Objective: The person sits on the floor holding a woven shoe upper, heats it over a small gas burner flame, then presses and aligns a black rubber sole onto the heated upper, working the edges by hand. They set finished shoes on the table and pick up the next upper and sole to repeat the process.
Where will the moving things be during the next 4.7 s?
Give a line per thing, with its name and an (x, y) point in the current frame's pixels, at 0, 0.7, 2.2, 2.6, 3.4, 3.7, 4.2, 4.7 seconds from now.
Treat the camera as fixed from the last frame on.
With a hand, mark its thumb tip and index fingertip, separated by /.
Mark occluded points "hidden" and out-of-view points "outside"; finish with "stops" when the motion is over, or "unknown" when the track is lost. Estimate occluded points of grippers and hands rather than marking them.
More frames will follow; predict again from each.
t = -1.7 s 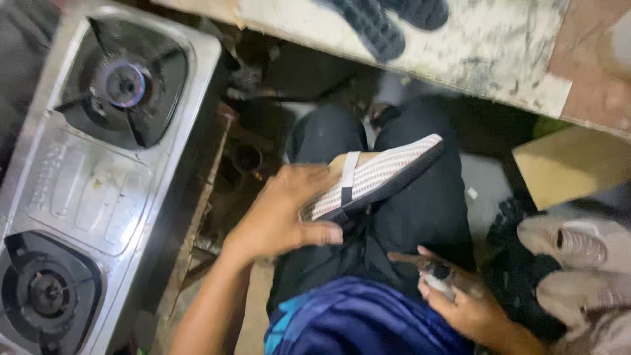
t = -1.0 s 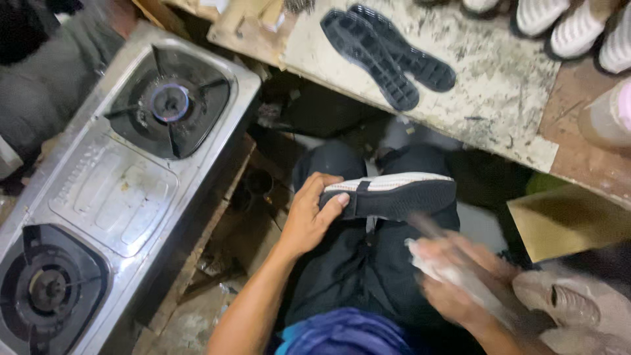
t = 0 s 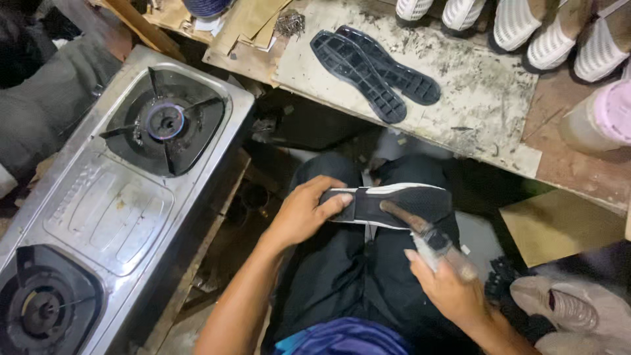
white woven shoe with black sole: (386, 206) (391, 211) (389, 209) (392, 200) (395, 194) (396, 197) (402, 206) (388, 230)
hammer with white wrapped handle: (430, 247) (467, 238) (566, 307) (524, 199) (500, 117) (481, 115) (484, 116) (480, 113)
left hand: (346, 201)/(340, 191) (371, 233)/(377, 182) (369, 235)/(372, 185) (377, 227)/(369, 188) (381, 223)/(378, 179) (381, 223)/(382, 177) (384, 236)/(387, 183) (346, 261)/(334, 217)
right hand: (415, 270)/(420, 260) (460, 268)/(469, 257) (486, 278)/(489, 260) (500, 225)/(513, 206) (485, 127)/(497, 111) (473, 108)/(486, 93) (474, 110)/(487, 95) (480, 121)/(488, 105)

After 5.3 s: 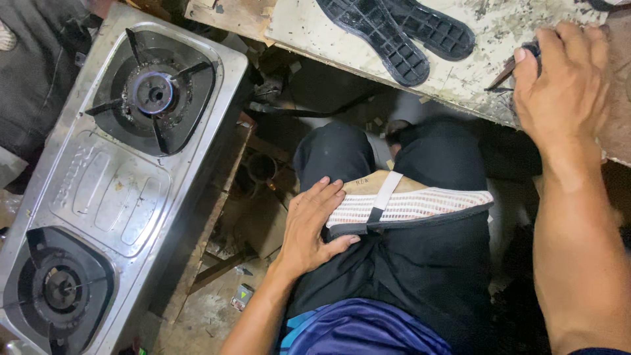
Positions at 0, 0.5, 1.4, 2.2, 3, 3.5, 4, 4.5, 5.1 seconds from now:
white woven shoe with black sole: (404, 204) (404, 206) (432, 275) outside outside stops
white woven shoe upper on last: hidden hidden hidden outside outside outside (362, 161) (373, 274) (384, 280)
left hand: (354, 240)/(340, 193) (353, 243)/(349, 199) (398, 332)/(415, 267) outside outside outside (336, 220)/(321, 175) (385, 261)/(387, 208) (402, 268)/(392, 219)
right hand: (531, 73)/(544, 52) (529, 73)/(542, 51) (521, 70)/(541, 51) (510, 72)/(538, 41) (514, 77)/(540, 44) (513, 77)/(539, 44) (458, 152)/(465, 111) (409, 242)/(384, 220) (423, 230)/(403, 228)

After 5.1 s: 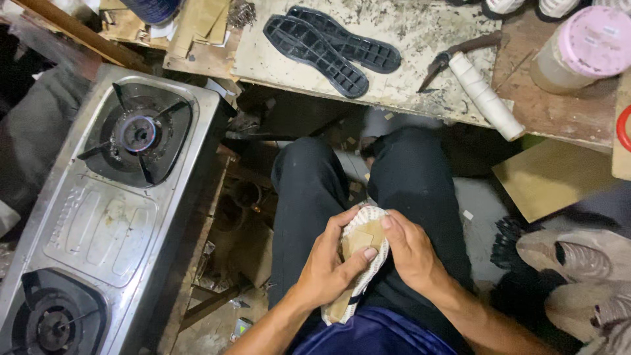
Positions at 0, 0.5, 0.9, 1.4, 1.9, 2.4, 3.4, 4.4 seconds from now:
white woven shoe upper on last: (355, 264) (350, 248) (358, 250) (348, 235) (344, 235) (361, 243) (351, 236) (339, 258)
black rubber sole: (315, 55) (315, 55) (315, 55) (308, 48) (397, 138) (442, 226) (383, 278) (360, 296)
left hand: (371, 253)/(358, 212) (362, 240)/(341, 201) (342, 220)/(337, 189) (347, 202)/(347, 181) (339, 202)/(339, 181) (330, 191)/(347, 189) (349, 235)/(353, 201) (335, 257)/(339, 242)
right hand: (388, 219)/(374, 222) (377, 211)/(367, 200) (358, 202)/(355, 187) (339, 84)/(340, 54) (438, 159)/(436, 141) (438, 225)/(450, 200) (384, 266)/(376, 265) (359, 293)/(361, 292)

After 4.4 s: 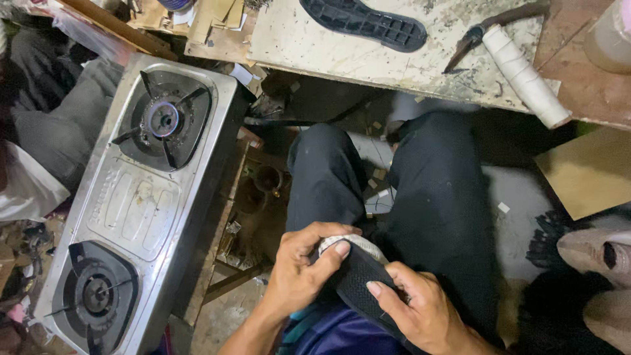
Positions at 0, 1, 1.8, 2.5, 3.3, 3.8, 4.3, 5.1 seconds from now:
white woven shoe upper on last: (350, 251) (359, 274) (381, 232) (384, 210) (382, 213) (379, 228) (358, 259) (351, 275)
black rubber sole: (373, 291) (357, 299) (378, 266) (387, 237) (387, 228) (377, 262) (356, 277) (347, 299)
left hand: (346, 250)/(352, 235) (333, 281)/(332, 261) (350, 265)/(340, 242) (381, 210)/(378, 196) (382, 210)/(387, 169) (387, 242)/(377, 211) (361, 278)/(358, 253) (339, 306)/(333, 279)
right hand: (373, 287)/(376, 285) (388, 303)/(393, 293) (415, 268)/(424, 247) (408, 224)/(412, 207) (412, 226)/(419, 209) (402, 259)/(413, 237) (371, 285)/(375, 270) (363, 302)/(379, 297)

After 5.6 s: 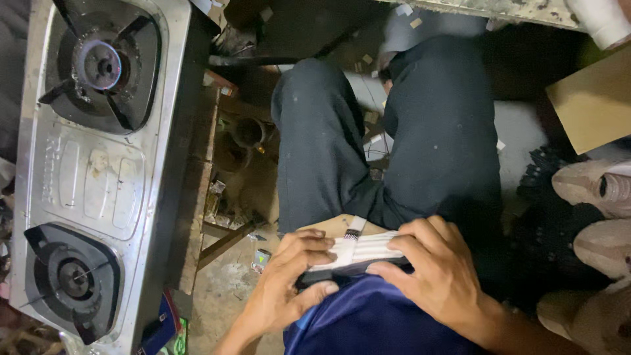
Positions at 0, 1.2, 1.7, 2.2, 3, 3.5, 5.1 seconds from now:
white woven shoe upper on last: (350, 245) (376, 261) (387, 252) (383, 206) (377, 204) (385, 195) (364, 207)
black rubber sole: (353, 270) (400, 275) (403, 273) (370, 246) (356, 209) (368, 207) (383, 185)
left hand: (334, 290)/(331, 259) (376, 291)/(388, 243) (367, 284)/(386, 235) (372, 182)/(339, 95) (342, 129)/(351, 107) (360, 133)/(357, 112) (348, 151)/(344, 102)
right hand: (375, 273)/(389, 248) (407, 284)/(407, 251) (452, 258)/(428, 228) (391, 245)/(394, 212) (393, 218)/(392, 189) (370, 219)/(387, 166) unknown

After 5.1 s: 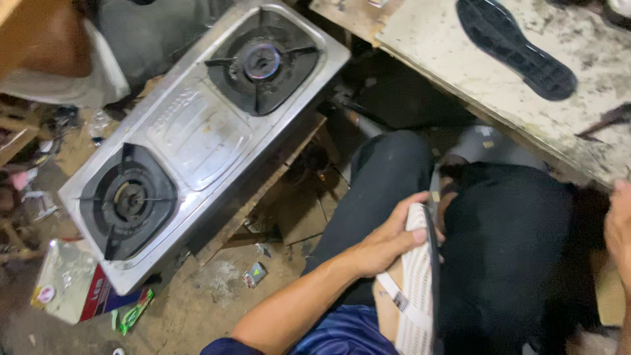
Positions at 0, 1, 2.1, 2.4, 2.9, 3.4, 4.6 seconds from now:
hammer with white wrapped handle: hidden outside (527, 285) (570, 328) outside outside outside
white woven shoe upper on last: (409, 286) (424, 302) (432, 302) (443, 283) (456, 339) outside (425, 260)
black rubber sole: (435, 276) (448, 309) (456, 313) (469, 278) (472, 348) hidden (452, 272)
left hand: (421, 235)/(426, 193) (443, 246)/(439, 221) (455, 260)/(441, 226) (471, 306)/(474, 234) outside/(486, 323) outside/(525, 335) (407, 264)/(441, 283)

